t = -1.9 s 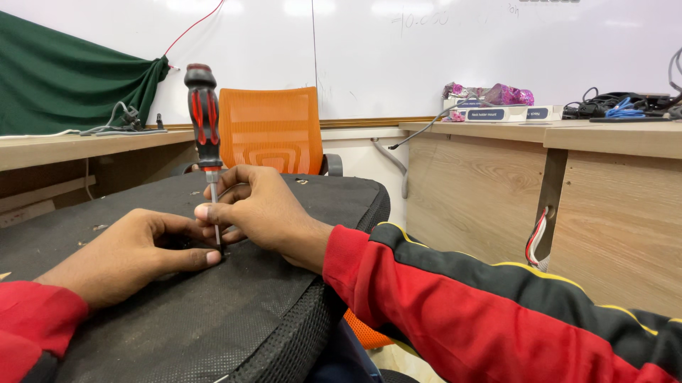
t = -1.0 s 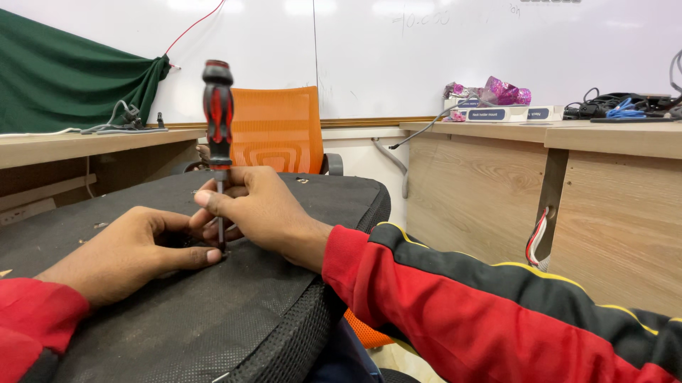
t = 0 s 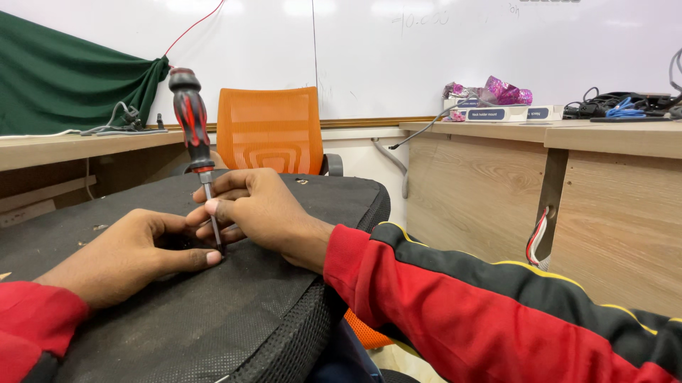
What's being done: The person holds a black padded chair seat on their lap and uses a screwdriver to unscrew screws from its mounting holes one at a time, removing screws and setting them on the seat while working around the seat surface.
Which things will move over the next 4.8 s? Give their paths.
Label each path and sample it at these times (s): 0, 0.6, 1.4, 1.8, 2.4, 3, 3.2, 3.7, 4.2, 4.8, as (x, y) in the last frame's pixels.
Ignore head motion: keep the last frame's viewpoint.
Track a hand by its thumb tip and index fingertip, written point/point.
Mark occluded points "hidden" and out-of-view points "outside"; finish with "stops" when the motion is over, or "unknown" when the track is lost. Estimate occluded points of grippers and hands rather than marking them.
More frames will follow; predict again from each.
left hand: (213, 259)/(207, 252) (219, 257)/(226, 244) (215, 260)/(215, 249) stops

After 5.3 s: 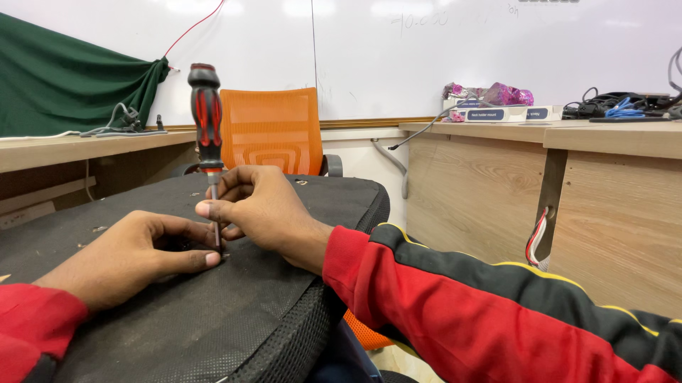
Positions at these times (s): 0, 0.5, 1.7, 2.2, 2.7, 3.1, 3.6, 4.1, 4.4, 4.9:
red and black screwdriver: (210, 150) (201, 151) (204, 150) (204, 150) (202, 151) (191, 156) (201, 151) (210, 150) stops

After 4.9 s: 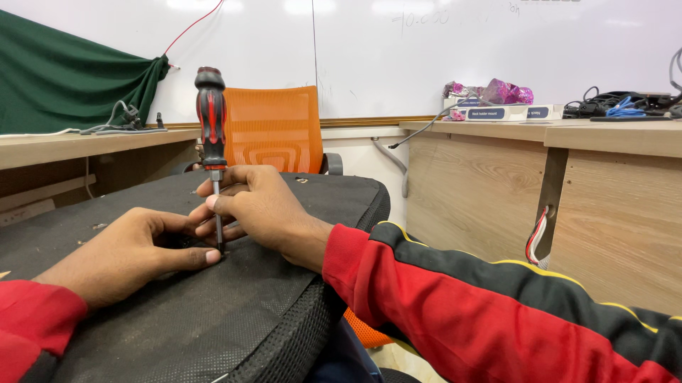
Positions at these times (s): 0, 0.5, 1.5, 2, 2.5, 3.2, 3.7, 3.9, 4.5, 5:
red and black screwdriver: (214, 149) (218, 149) (207, 149) (202, 148) (209, 147) (203, 148) (207, 149) (204, 148) (192, 150) (216, 147)
left hand: (216, 257)/(209, 252) (214, 257)/(209, 249) (213, 258)/(209, 248) (212, 257)/(205, 251) (219, 255)/(221, 244) (219, 256)/(218, 245) (213, 256)/(211, 249) (217, 257)/(220, 241) (215, 257)/(211, 248) (218, 256)/(210, 251)

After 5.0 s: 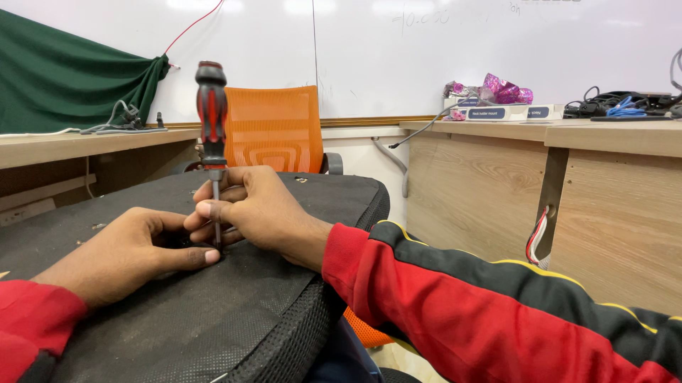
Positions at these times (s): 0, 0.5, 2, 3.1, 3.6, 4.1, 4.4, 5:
red and black screwdriver: (214, 147) (196, 148) (200, 149) (190, 148) (187, 149) (194, 148) (192, 148) (213, 147)
left hand: (216, 256)/(209, 252) (220, 256)/(222, 241) (213, 256)/(214, 247) (215, 256)/(217, 242) (216, 256)/(218, 244) (212, 258)/(215, 244) (214, 256)/(207, 250) (214, 256)/(215, 246)
right hand: (204, 203)/(198, 199) (200, 203)/(207, 201) (202, 202)/(197, 199) (193, 212)/(201, 202) (201, 203)/(205, 199) (197, 208)/(207, 199) (201, 205)/(199, 200) (204, 198)/(203, 197)

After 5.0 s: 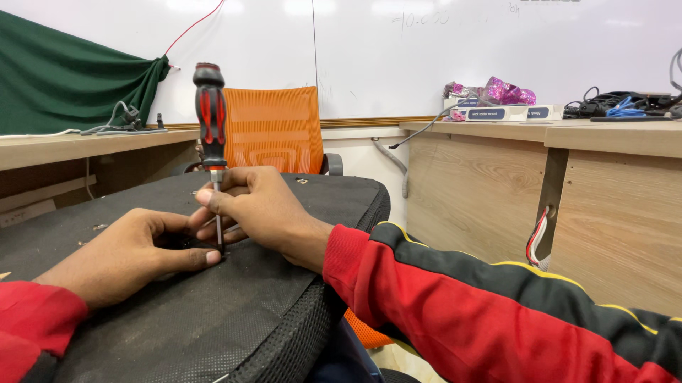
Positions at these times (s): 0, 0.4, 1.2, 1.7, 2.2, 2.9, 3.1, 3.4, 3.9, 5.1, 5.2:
red and black screwdriver: (213, 149) (204, 150) (203, 149) (195, 151) (186, 152) (199, 150) (207, 152) (204, 150) (205, 151) (191, 151) (195, 151)
left hand: (214, 258)/(215, 247) (214, 258)/(213, 250) (205, 256)/(209, 248) (202, 251)/(202, 243) (204, 250)/(198, 245) (153, 266)/(215, 234) (151, 263)/(209, 239) (163, 255)/(215, 240) (163, 262)/(204, 238) (184, 244)/(209, 217) (174, 252)/(215, 208)

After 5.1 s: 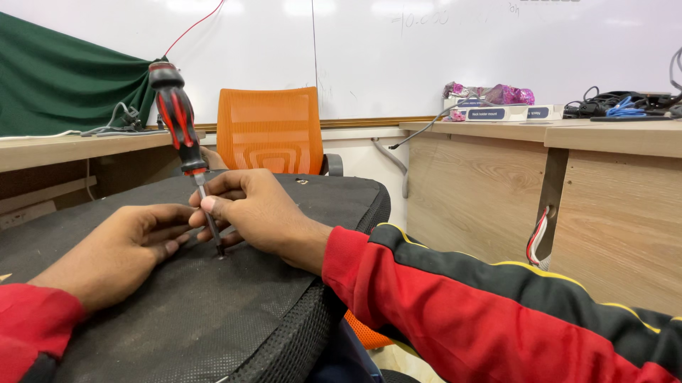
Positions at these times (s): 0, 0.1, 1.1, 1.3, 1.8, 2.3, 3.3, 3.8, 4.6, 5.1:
red and black screwdriver: (190, 152) (193, 152) (192, 154) (203, 151) (200, 150) (196, 151) (188, 155) (207, 150) (219, 141) (270, 143)
left hand: (183, 245)/(208, 218) (173, 253)/(214, 209) (182, 249)/(190, 232) (186, 248)/(194, 230) (183, 249)/(201, 231) (186, 247)/(204, 231) (171, 256)/(181, 240) (184, 248)/(196, 232) (208, 291)/(213, 244) (221, 273)/(227, 239)
right hand: (202, 200)/(196, 201) (201, 202)/(203, 201) (198, 202)/(206, 201) (194, 199)/(206, 198) (197, 202)/(205, 200) (198, 210)/(207, 203) (202, 205)/(192, 199) (205, 202)/(199, 200) (218, 186)/(215, 190) (250, 180)/(246, 186)

